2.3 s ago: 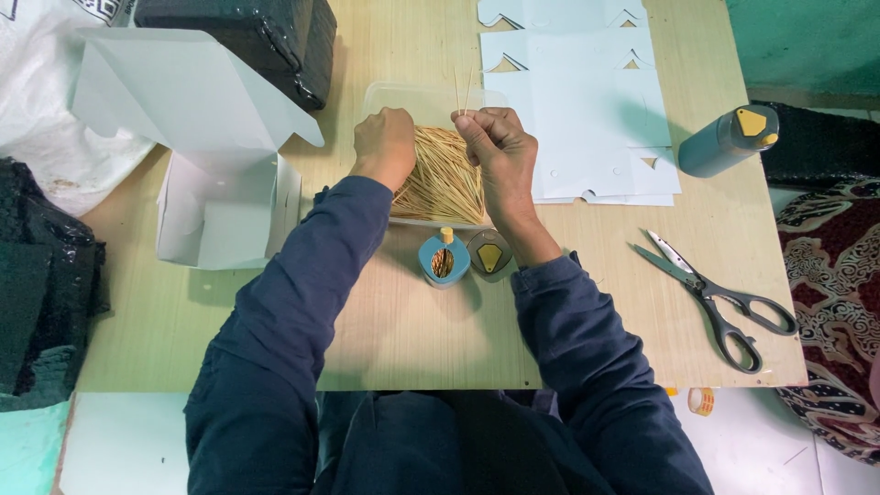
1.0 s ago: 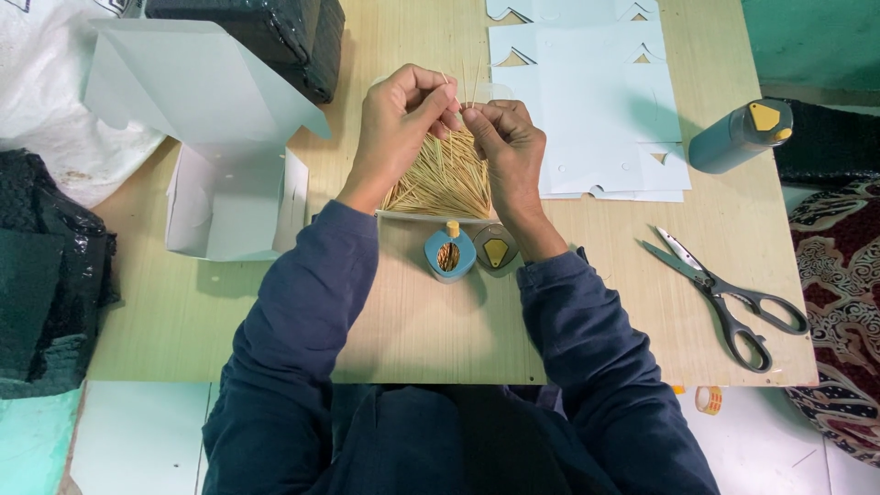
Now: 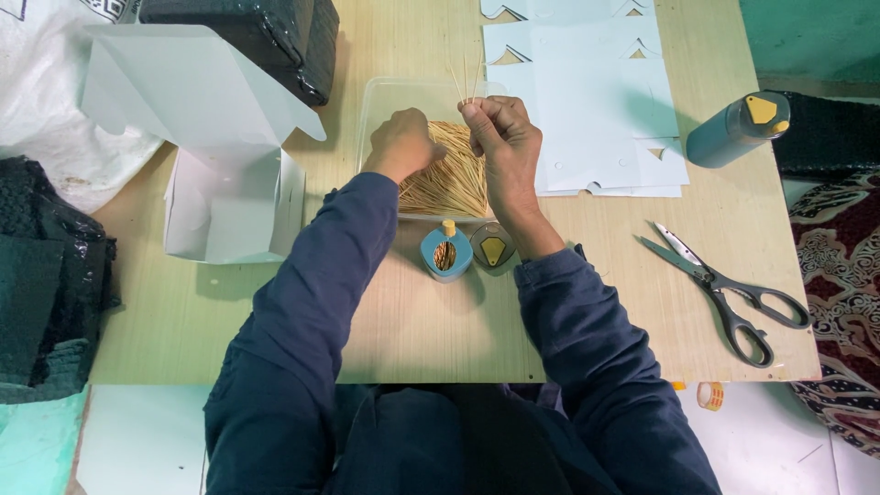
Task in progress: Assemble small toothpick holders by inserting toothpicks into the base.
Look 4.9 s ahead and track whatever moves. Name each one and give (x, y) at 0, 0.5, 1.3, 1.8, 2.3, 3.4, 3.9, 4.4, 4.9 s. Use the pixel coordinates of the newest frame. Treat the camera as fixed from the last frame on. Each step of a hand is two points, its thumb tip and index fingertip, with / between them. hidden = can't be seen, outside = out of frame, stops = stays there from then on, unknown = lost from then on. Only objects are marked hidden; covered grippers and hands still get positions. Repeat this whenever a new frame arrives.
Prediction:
small bunch of toothpicks: (466, 91) (467, 92) (463, 103) (455, 109) (453, 113) (447, 119) (474, 196) (474, 244) (460, 259)
left hand: (442, 144)/(421, 150) (411, 143)/(402, 163) (460, 129)/(469, 138) (455, 125)/(461, 112) (456, 123)/(463, 127) (455, 138)/(460, 143) (475, 213)/(480, 215) (479, 263)/(481, 259) (449, 259)/(459, 250)
right hand: (470, 106)/(463, 110) (471, 108)/(464, 113) (466, 116)/(462, 130) (461, 130)/(459, 149) (453, 140)/(453, 144) (457, 164)/(468, 154) (477, 191)/(477, 174) (475, 241)/(474, 236) (468, 255)/(472, 255)

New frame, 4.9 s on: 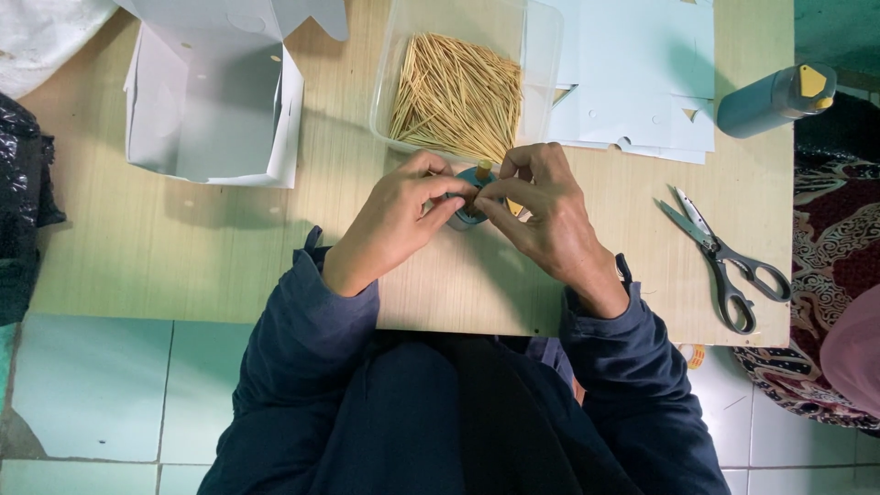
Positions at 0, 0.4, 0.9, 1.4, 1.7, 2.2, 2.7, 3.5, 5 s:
small bunch of toothpicks: hidden hidden hidden hidden hidden hidden hidden (480, 35) (465, 8)
left hand: (457, 200)/(471, 190) (455, 207)/(463, 196) (457, 209)/(466, 197) (460, 212)/(470, 197) (464, 193)/(470, 181) (478, 45)/(491, 33) (471, 37)/(484, 23) (474, 31)/(475, 24) (472, 25)/(472, 24)
right hand: (482, 197)/(487, 197) (475, 203)/(480, 203) (479, 201)/(488, 199) (478, 197)/(491, 198) (497, 176)/(497, 164) (463, 119)/(470, 115) (470, 112)/(469, 115) (481, 40)/(473, 46) (477, 84)/(476, 83)

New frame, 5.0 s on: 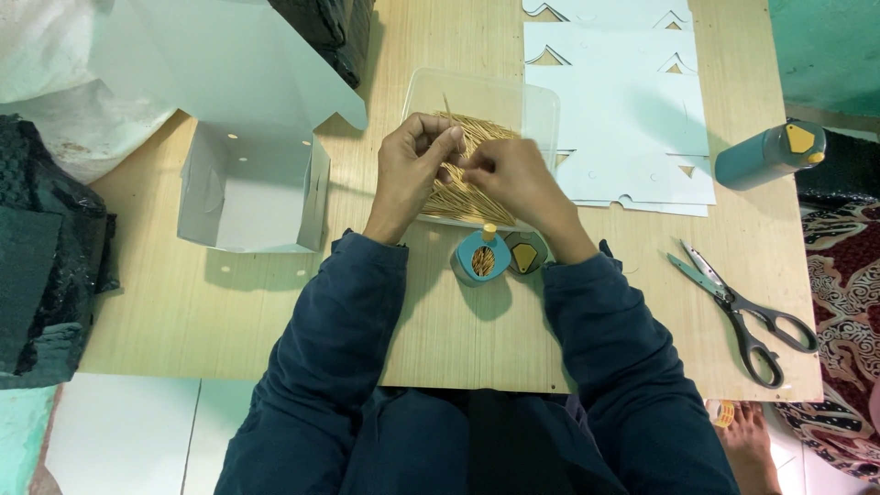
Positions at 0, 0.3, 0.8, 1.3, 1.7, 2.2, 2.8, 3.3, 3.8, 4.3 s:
small bunch of toothpicks: (450, 117) (453, 119) (461, 117) (455, 114) (466, 119) (484, 133) (461, 112) (462, 109) (461, 110) (489, 134)
left hand: (456, 130)/(457, 128) (459, 137)/(458, 122) (466, 136)/(465, 126) (459, 131)/(461, 126) (465, 138)/(465, 133) (478, 160)/(478, 152) (461, 125)/(462, 118) (466, 127)/(465, 121) (464, 129)/(465, 123) (477, 158)/(469, 171)
right hand: (467, 172)/(466, 170) (471, 184)/(478, 192) (472, 190)/(479, 198) (473, 147)/(471, 154) (485, 118)/(479, 126) (497, 108)/(490, 114) (469, 133)/(470, 135) (471, 132)/(471, 142) (468, 137)/(472, 145) (507, 126)/(500, 112)

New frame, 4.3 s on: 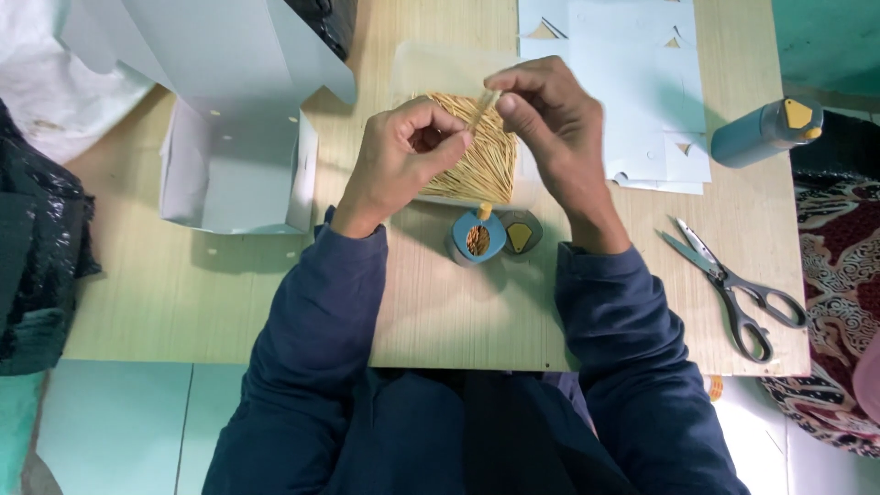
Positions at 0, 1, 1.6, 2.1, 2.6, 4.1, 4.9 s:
small bunch of toothpicks: (481, 110) (492, 249) (480, 248) hidden hidden hidden hidden
left hand: (469, 136)/(461, 149) (476, 245)/(477, 248) (472, 246)/(482, 240) (474, 249)/(481, 239) (471, 250)/(479, 234) (483, 120)/(485, 114) (491, 158)/(490, 154)
right hand: (499, 101)/(492, 86) (506, 242)/(508, 237) (485, 252)/(487, 251) (489, 254)/(489, 249) (486, 251)/(491, 247) (493, 140)/(497, 146) (512, 130)/(507, 128)

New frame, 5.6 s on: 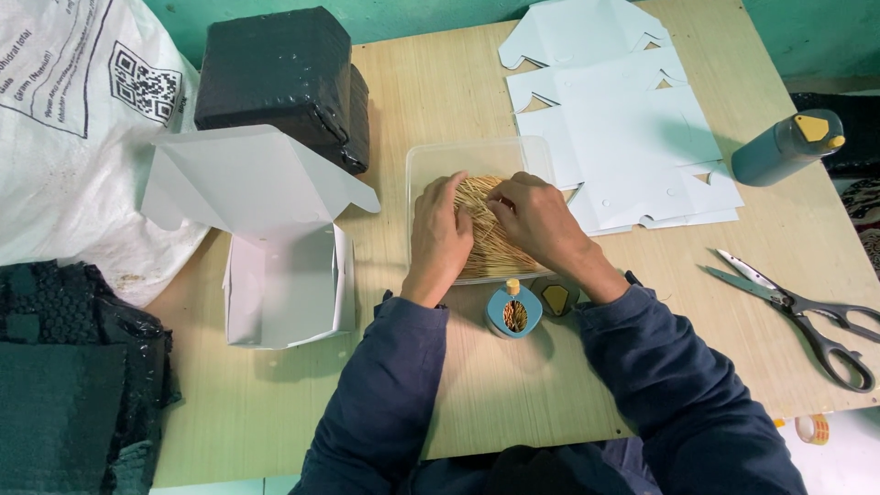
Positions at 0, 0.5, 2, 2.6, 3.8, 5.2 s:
small bunch of toothpicks: hidden (504, 166) (477, 176) (485, 168) (485, 174) (490, 165)
left hand: (462, 205)/(465, 174) (479, 241)/(481, 233) (463, 177)/(461, 179) (475, 221)/(479, 212) (458, 189)/(455, 185) (493, 245)/(491, 248)
right hand: (495, 201)/(492, 200) (505, 179)/(498, 174) (489, 190)/(483, 185) (497, 182)/(491, 178) (502, 191)/(482, 186) (497, 188)/(490, 137)

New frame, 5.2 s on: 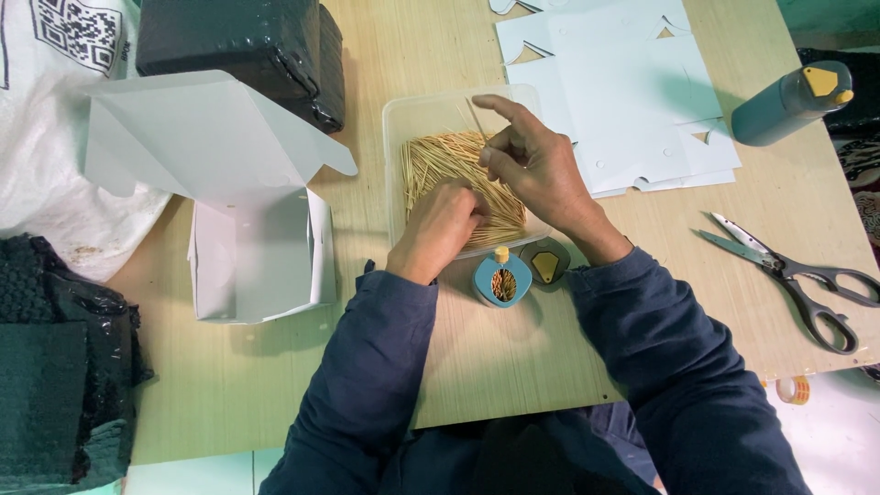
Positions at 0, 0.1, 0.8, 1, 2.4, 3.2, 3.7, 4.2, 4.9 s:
small bunch of toothpicks: (480, 131) (478, 129) (486, 129) (479, 134) (467, 144) (469, 141) (465, 140) (458, 138) (507, 188)
left hand: (482, 217)/(481, 219) (483, 217)/(475, 223) (458, 191)/(448, 187) (444, 201)/(438, 205) (450, 147)/(447, 147) (475, 154)/(468, 150) (478, 154)/(476, 152) (468, 156)/(464, 157) (508, 211)/(504, 214)
right hand: (487, 156)/(481, 98) (486, 155)/(489, 85) (493, 143)/(482, 139) (486, 149)/(476, 147) (477, 158)/(469, 156) (466, 173)/(461, 190) (464, 179)/(463, 199) (469, 194)/(488, 179) (508, 179)/(505, 163)

